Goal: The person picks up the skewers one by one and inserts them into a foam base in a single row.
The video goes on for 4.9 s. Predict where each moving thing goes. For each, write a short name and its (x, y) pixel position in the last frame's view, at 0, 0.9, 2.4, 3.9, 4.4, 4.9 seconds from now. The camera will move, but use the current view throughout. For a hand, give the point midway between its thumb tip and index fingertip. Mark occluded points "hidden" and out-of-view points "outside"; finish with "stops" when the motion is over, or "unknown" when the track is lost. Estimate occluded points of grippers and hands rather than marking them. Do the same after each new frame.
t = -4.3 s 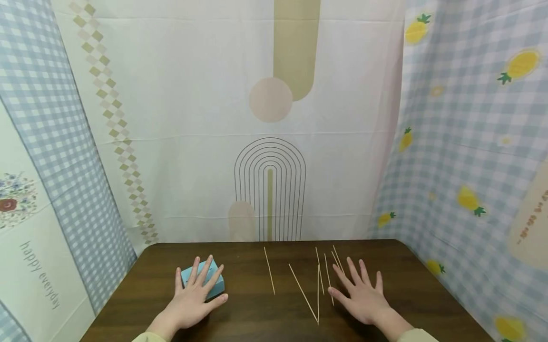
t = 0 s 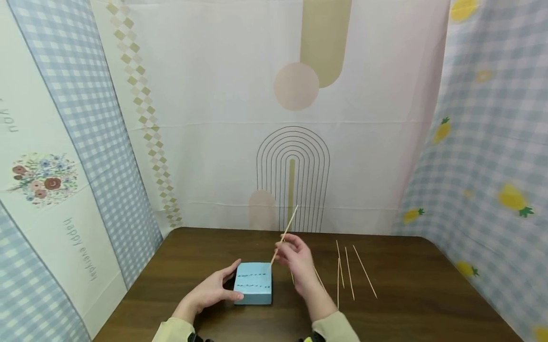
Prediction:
wooden skewer: (284, 237) (247, 251) (239, 265) stops
right hand: (281, 241) (246, 258) (240, 276) (241, 280) (244, 274) (273, 273)

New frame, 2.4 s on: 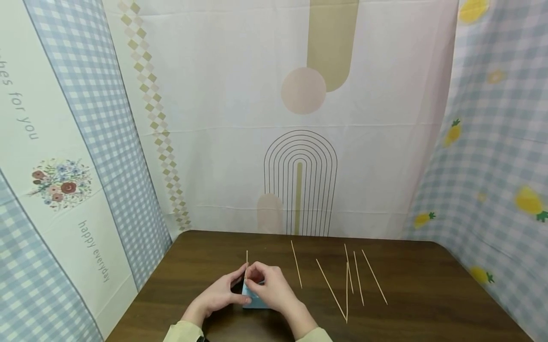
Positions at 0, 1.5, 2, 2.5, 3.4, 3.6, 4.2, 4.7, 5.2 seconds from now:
blue foam block: (255, 296) (255, 289) (256, 287) (262, 287) stops
right hand: (247, 280) (248, 284) (251, 278) (280, 277) (344, 265) (358, 265) (378, 275) (382, 278) (373, 268)

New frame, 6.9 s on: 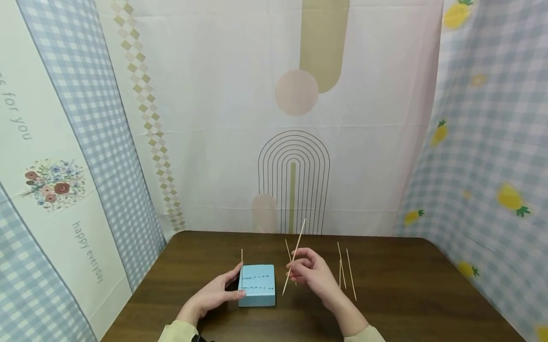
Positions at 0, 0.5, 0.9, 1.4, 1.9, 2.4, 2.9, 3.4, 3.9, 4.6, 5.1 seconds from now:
wooden skewer: (294, 256) (281, 245) (273, 245) (272, 249) (266, 254) (259, 254) (256, 256) (253, 259) (253, 260) (251, 264) (249, 264)
right hand: (292, 260) (277, 257) (269, 255) (268, 255) (263, 257) (257, 257) (255, 258) (251, 262) stops

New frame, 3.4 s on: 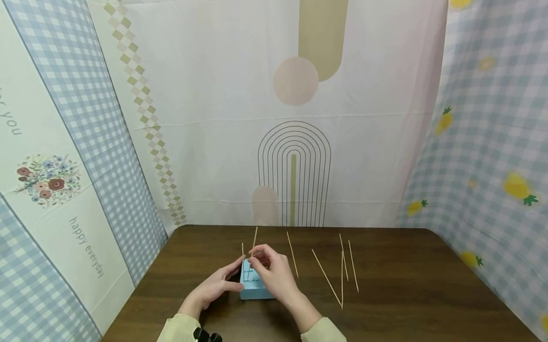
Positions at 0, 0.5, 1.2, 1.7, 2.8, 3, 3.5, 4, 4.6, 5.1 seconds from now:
right hand: (251, 256) (251, 258) (251, 257) (249, 259) (249, 263) (248, 264) (249, 265) (249, 264) (247, 269) (244, 270)

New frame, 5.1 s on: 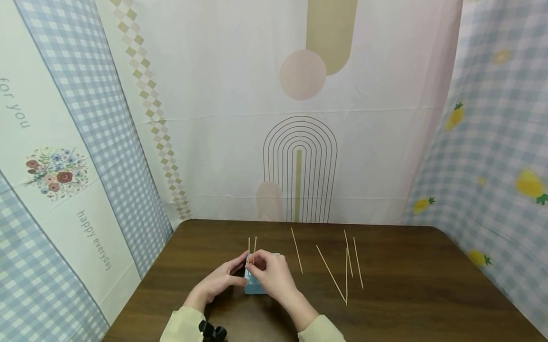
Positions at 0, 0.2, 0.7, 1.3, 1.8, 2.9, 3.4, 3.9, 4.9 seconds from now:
blue foam block: (255, 282) (255, 283) (258, 278) (262, 274) (263, 273) (262, 273) (262, 273) (263, 273) hidden
right hand: (249, 265) (249, 265) (250, 266) (267, 257) (315, 245) (360, 258) (360, 260) stops

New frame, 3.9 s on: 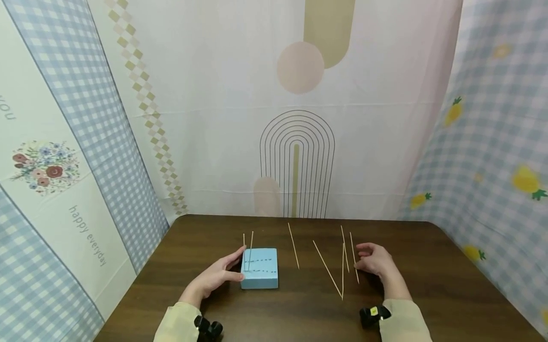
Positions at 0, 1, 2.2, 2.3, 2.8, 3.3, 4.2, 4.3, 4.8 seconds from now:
wooden skewer: (355, 257) (355, 259) (350, 248) (348, 247) (341, 244) (336, 240) (286, 238) (277, 234) (261, 245)
right hand: (358, 256) (358, 257) (352, 242) (350, 242) (342, 240) (335, 236) (288, 237) (277, 238) (262, 241)

